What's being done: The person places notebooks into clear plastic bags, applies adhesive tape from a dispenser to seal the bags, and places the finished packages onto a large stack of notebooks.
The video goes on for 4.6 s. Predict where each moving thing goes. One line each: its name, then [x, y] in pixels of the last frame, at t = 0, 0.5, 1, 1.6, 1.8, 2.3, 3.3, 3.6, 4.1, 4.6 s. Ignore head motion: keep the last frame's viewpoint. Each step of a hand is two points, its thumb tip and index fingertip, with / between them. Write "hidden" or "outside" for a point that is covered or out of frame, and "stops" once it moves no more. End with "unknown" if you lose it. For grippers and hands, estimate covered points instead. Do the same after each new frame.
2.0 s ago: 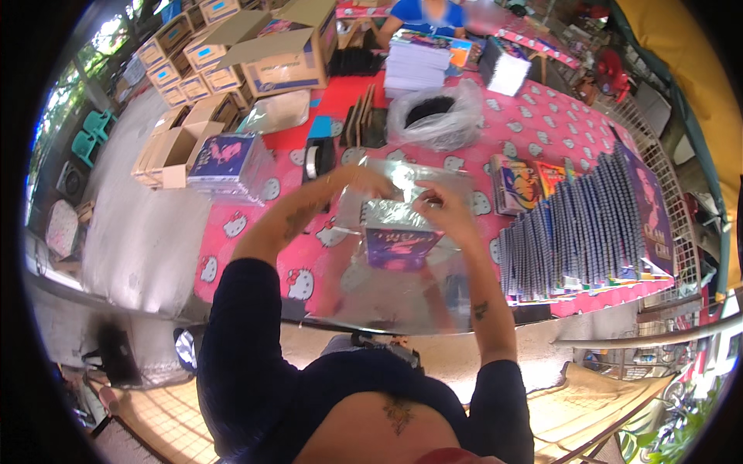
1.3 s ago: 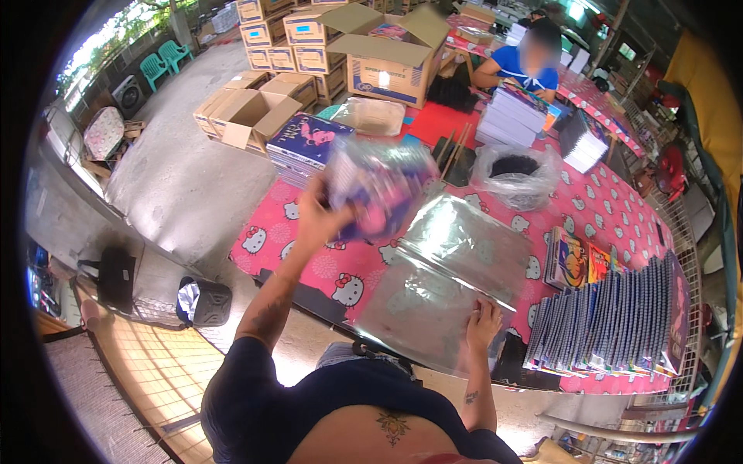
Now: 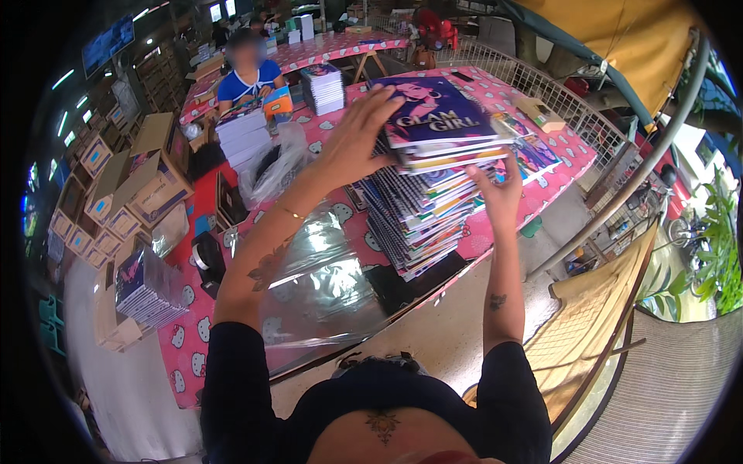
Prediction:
bundle of spiral notebooks with purple and blue covers: [442, 122] [424, 120] [424, 117] [429, 98] [429, 94] [406, 56] [192, 327] [193, 332] [180, 330] [194, 329]
left hand: [395, 157]/[400, 99] [361, 145]/[385, 92] [359, 146]/[391, 100] [363, 130]/[382, 77] [374, 122]/[374, 73] [385, 96]/[343, 43] [201, 344]/[177, 328] [204, 348]/[182, 330] [212, 325]/[176, 300] [202, 342]/[177, 324]
right hand: [467, 167]/[489, 151] [453, 149]/[485, 113] [464, 150]/[469, 105] [471, 120]/[474, 78] [469, 129]/[479, 71] [435, 65]/[444, 27] [206, 330]/[202, 292] [208, 335]/[199, 299] [205, 329]/[202, 303] [206, 341]/[195, 304]

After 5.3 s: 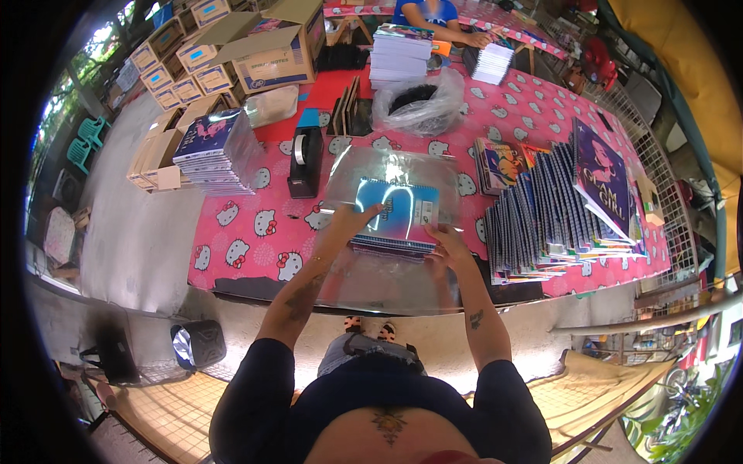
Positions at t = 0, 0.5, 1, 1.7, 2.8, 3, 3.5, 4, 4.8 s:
clear plastic wrapping sheet: [392, 197] [392, 197] [385, 221] [388, 214] [392, 201] [384, 201] [391, 201] [388, 205] [387, 207]
left hand: [381, 207]/[359, 214] [373, 205]/[350, 215] [340, 282]/[339, 275] [345, 270]/[342, 263] [340, 181]/[341, 176] [385, 169]/[384, 165] [391, 158]/[395, 154] [388, 205]/[390, 199] [395, 233]/[397, 219]
right hand: [426, 225]/[427, 226] [428, 228]/[427, 226] [421, 293]/[421, 286] [417, 282]/[418, 274] [370, 259]/[375, 229] [366, 264]/[368, 232] [370, 267]/[374, 231] [370, 263]/[374, 229] [356, 198]/[363, 178]

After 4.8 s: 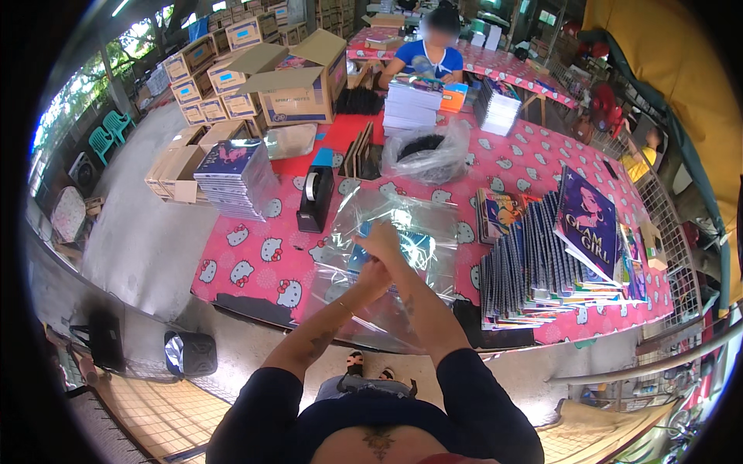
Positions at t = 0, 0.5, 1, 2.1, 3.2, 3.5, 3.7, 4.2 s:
clear plastic wrapping sheet: [389, 248] [387, 247] [390, 247] [388, 252] [391, 247] [383, 251] [391, 250] [391, 232]
left hand: [393, 273]/[397, 260] [393, 264]/[396, 252] [390, 269]/[393, 260] [304, 214]/[300, 212] [390, 266]/[372, 263] [391, 291]/[386, 278] [396, 283]/[399, 269] [369, 253]/[363, 218]
right hand: [360, 237]/[369, 219] [408, 258]/[417, 236] [382, 291]/[393, 265] [395, 292]/[400, 269] [387, 284]/[398, 263] [393, 234]/[403, 234] [405, 218]/[415, 227] [411, 256]/[421, 226]

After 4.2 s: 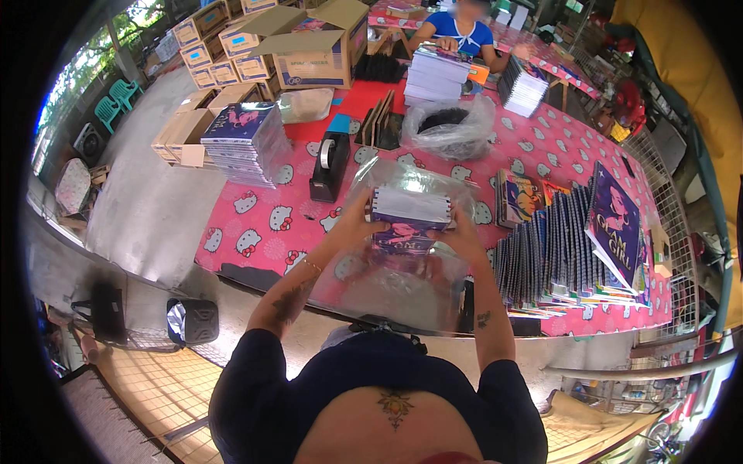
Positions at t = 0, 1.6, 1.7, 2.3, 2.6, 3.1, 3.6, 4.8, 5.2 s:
bundle of spiral notebooks with purple and blue covers: [410, 220] [393, 217] [394, 216] [402, 226] [405, 221] stops
clear plastic wrapping sheet: [410, 209] [384, 199] [386, 198] [403, 216] [407, 208] stops
left hand: [387, 229]/[383, 192] [378, 175]/[385, 167] [378, 174]/[385, 167] [428, 203]/[439, 162] [400, 193]/[407, 161] [386, 184]/[396, 165] [396, 196]/[402, 185] [319, 179]/[319, 184] [307, 186]/[303, 187]
right hand: [429, 234]/[441, 204] [380, 212]/[386, 178] [387, 216]/[392, 180] [419, 242]/[415, 211] [430, 181]/[435, 169] [423, 229]/[435, 172] [411, 183]/[412, 163] [425, 198]/[425, 193] [426, 201]/[429, 169]

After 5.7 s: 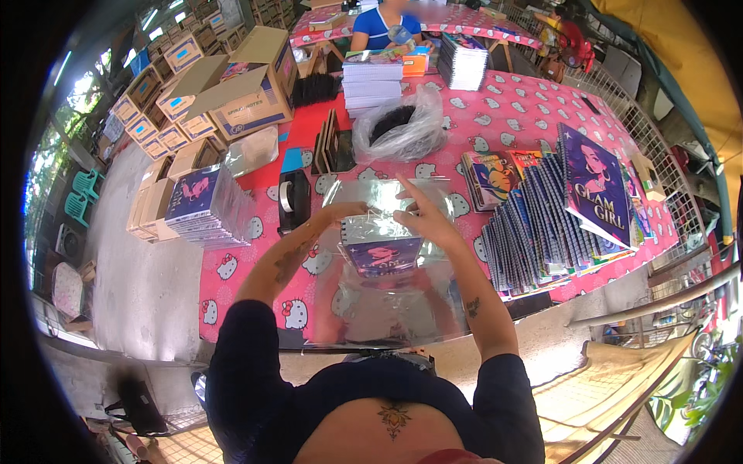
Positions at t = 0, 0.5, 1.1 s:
bundle of spiral notebooks with purple and blue covers: [381, 244] [413, 240] [425, 241]
clear plastic wrapping sheet: [381, 234] [414, 231] [426, 233]
left hand: [397, 208]/[399, 200] [411, 201]/[414, 187] [431, 218]/[429, 189]
right hand: [420, 217]/[426, 179] [429, 217]/[435, 182] [438, 216]/[445, 185]

